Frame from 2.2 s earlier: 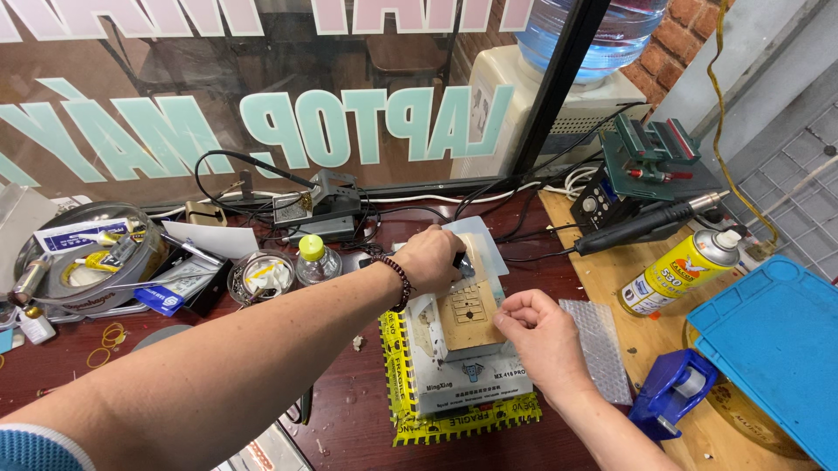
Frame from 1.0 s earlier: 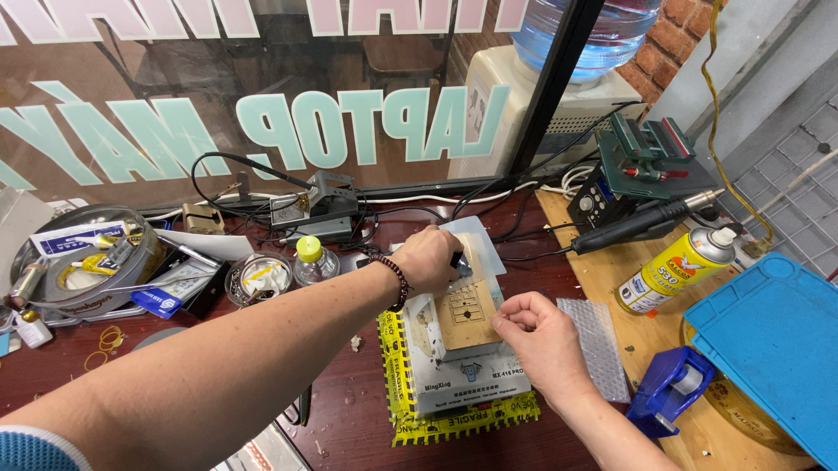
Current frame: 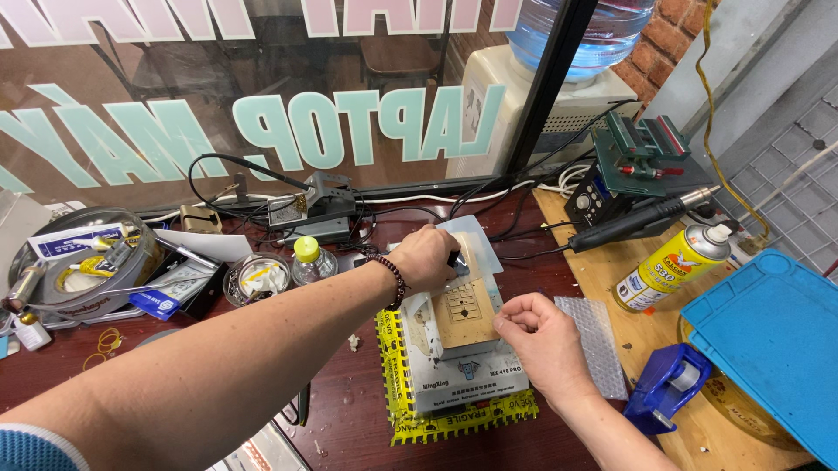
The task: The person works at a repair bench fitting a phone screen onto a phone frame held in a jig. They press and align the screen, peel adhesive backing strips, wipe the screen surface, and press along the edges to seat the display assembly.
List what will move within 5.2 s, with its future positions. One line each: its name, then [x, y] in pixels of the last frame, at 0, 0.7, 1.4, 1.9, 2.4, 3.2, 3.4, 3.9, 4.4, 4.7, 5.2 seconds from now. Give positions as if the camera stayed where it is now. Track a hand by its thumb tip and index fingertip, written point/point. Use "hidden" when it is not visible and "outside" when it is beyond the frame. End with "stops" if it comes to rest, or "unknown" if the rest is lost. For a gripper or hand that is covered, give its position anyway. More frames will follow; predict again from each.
left hand: [450, 279]/[451, 260] [450, 278]/[450, 260] [449, 279]/[451, 260] [450, 279]/[452, 261] [449, 278]/[451, 260] [445, 279]/[454, 255] [446, 278]/[457, 244] [447, 275]/[453, 237] [447, 279]/[448, 230] [447, 280]/[443, 249] [442, 276]/[442, 256]
right hand: [497, 322]/[501, 319] [499, 322]/[502, 319] [499, 323]/[504, 320] [502, 325]/[508, 322] [546, 320]/[536, 307] [533, 324]/[532, 320] [541, 332]/[537, 321] [557, 324]/[555, 356] [511, 356]/[516, 358] [524, 346]/[518, 354] [492, 257]/[511, 248]

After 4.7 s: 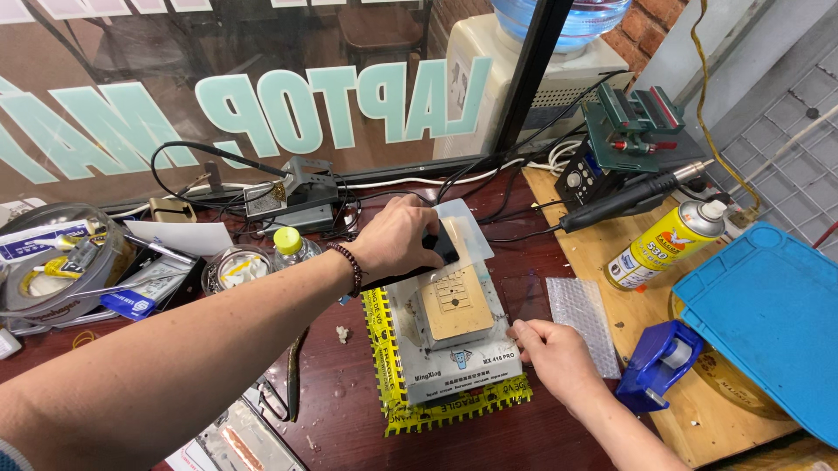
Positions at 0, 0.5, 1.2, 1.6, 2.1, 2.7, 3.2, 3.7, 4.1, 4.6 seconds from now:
black phone screen: [435, 251] [432, 253] [403, 266] [405, 261] [405, 249] [451, 268] [452, 271] [484, 247] [466, 243] [471, 258]
translucent plastic sheet: [461, 234] [456, 240] [441, 252] [451, 254] [468, 282] [462, 244] [462, 244] [462, 244] [431, 272] [445, 275]
left hand: [437, 266]/[431, 234] [431, 262]/[430, 242] [310, 253]/[320, 269] [374, 276]/[374, 271] [362, 226]/[369, 230] [413, 219]/[432, 228] [401, 213]/[436, 224] [363, 231]/[374, 240] [408, 278]/[407, 282] [402, 250]/[401, 252]
right hand: [516, 328]/[510, 336] [482, 240]/[501, 230] [457, 257]/[484, 219] [466, 262]/[491, 225] [497, 288]/[525, 271] [473, 264]/[462, 259] [478, 264]/[463, 263] [505, 244]/[499, 239] [488, 238]/[486, 239] [488, 254]/[496, 256]

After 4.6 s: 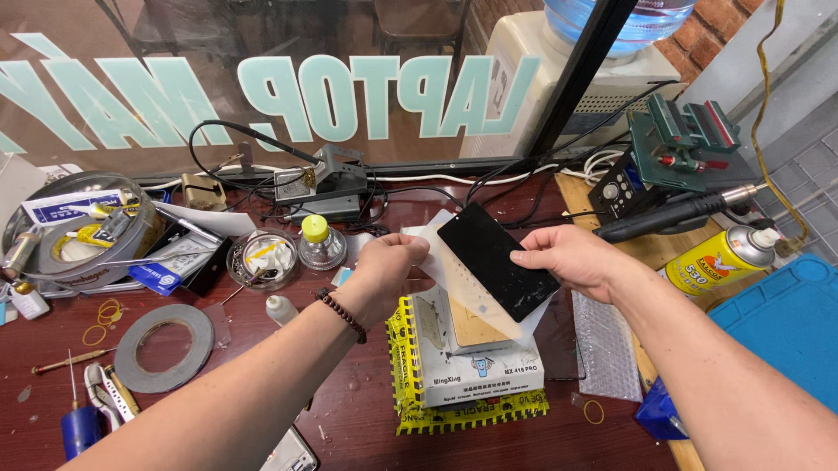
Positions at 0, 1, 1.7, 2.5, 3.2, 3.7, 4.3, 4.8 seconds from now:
black phone screen: [496, 262] [482, 271] [478, 273] stops
small white wipe: [272, 255] [272, 255] [272, 255] [271, 246] [324, 265] [331, 277] [375, 283] [650, 272]
left hand: [426, 247]/[424, 248] [430, 228]/[414, 203] [410, 246]/[406, 243] [265, 242]/[260, 246] [347, 262]/[346, 266] [355, 265]/[361, 265] [391, 268]/[400, 262] [575, 282]/[574, 278]
right hand: [512, 258]/[520, 261] [492, 277]/[493, 281] [491, 262]/[500, 262] [381, 265]/[380, 265] [355, 252]/[355, 246] [359, 265]/[352, 252] [395, 272]/[391, 256] [650, 267]/[653, 254]

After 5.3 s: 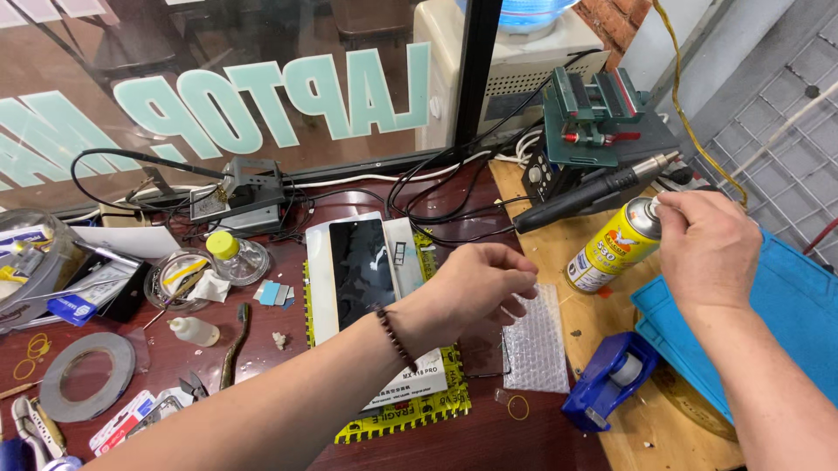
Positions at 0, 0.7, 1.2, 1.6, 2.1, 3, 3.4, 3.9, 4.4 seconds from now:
small white wipe: [659, 205] [638, 205] [364, 282] [371, 281] [370, 270] [361, 307] [385, 283] [385, 292] [351, 300]
left hand: [532, 283]/[533, 281] [376, 292]/[349, 236] [403, 318]/[369, 246] [406, 321]/[371, 247] [403, 325]/[371, 247] [400, 340]/[370, 248] stops
right hand: [665, 211]/[664, 207] [635, 206]/[643, 193] [389, 274]/[387, 269] [395, 275]/[393, 269] [400, 266]/[401, 261] [394, 302]/[394, 294] [411, 285]/[409, 279] [416, 288]/[417, 283] [385, 295]/[386, 291]

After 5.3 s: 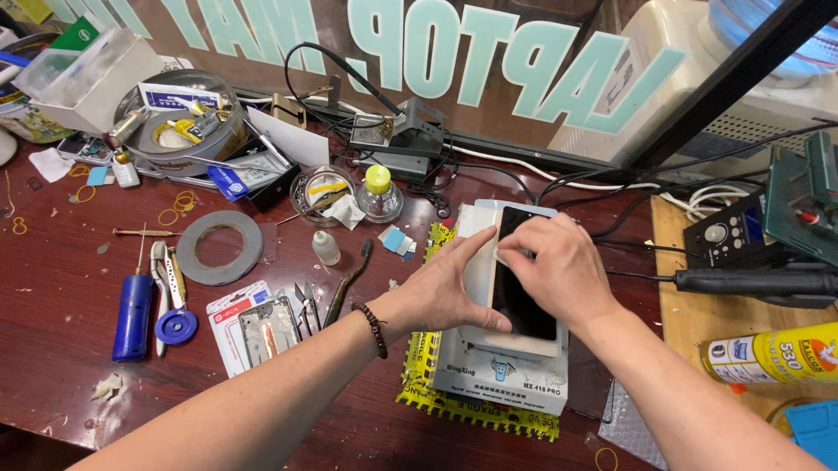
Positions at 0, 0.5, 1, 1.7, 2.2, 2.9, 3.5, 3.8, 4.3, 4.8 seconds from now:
black phone screen: [526, 275] [525, 272] [525, 266] [523, 268] [519, 263] stops
small white wipe: [501, 254] [499, 263] [495, 281] [527, 278] [494, 303] [524, 316] [528, 319] [527, 319] [518, 317] [532, 325]
left hand: [502, 334]/[489, 227] [498, 325]/[474, 228] [495, 321]/[468, 224] [502, 325]/[502, 236] [490, 321]/[495, 239] [488, 316]/[492, 237] stops
right hand: [507, 257]/[509, 255] [504, 267]/[506, 263] [498, 281]/[501, 277] [530, 288]/[532, 282] [508, 312]/[510, 304] [531, 317]/[531, 310] [533, 324]/[534, 318] [530, 324]/[531, 319] [527, 326]/[531, 322] [538, 332]/[543, 331]

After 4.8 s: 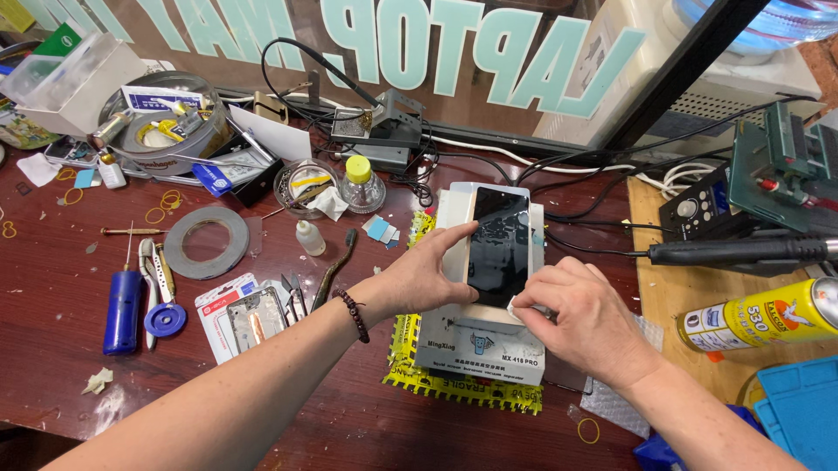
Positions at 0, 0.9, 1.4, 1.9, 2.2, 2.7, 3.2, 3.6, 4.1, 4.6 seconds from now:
small white wipe: [515, 307] [481, 294] [514, 309] [557, 273] [486, 283] [518, 277] [504, 265] [492, 280] [494, 247] [516, 298]
left hand: [472, 299]/[474, 223] [457, 270]/[480, 232] [468, 277]/[477, 234] [473, 279]/[479, 234] [476, 282]/[479, 231] [479, 290]/[473, 232] [477, 292]/[472, 235] [478, 294]/[474, 235] [470, 301]/[470, 239] [478, 294]/[476, 232]
right hand: [520, 314]/[525, 313] [489, 303]/[488, 301] [524, 321]/[524, 315] [561, 272]/[559, 268] [497, 291]/[498, 284] [523, 284]/[524, 277] [507, 274]/[508, 268] [500, 285]/[504, 278] [496, 258]/[500, 255] [525, 305]/[524, 297]

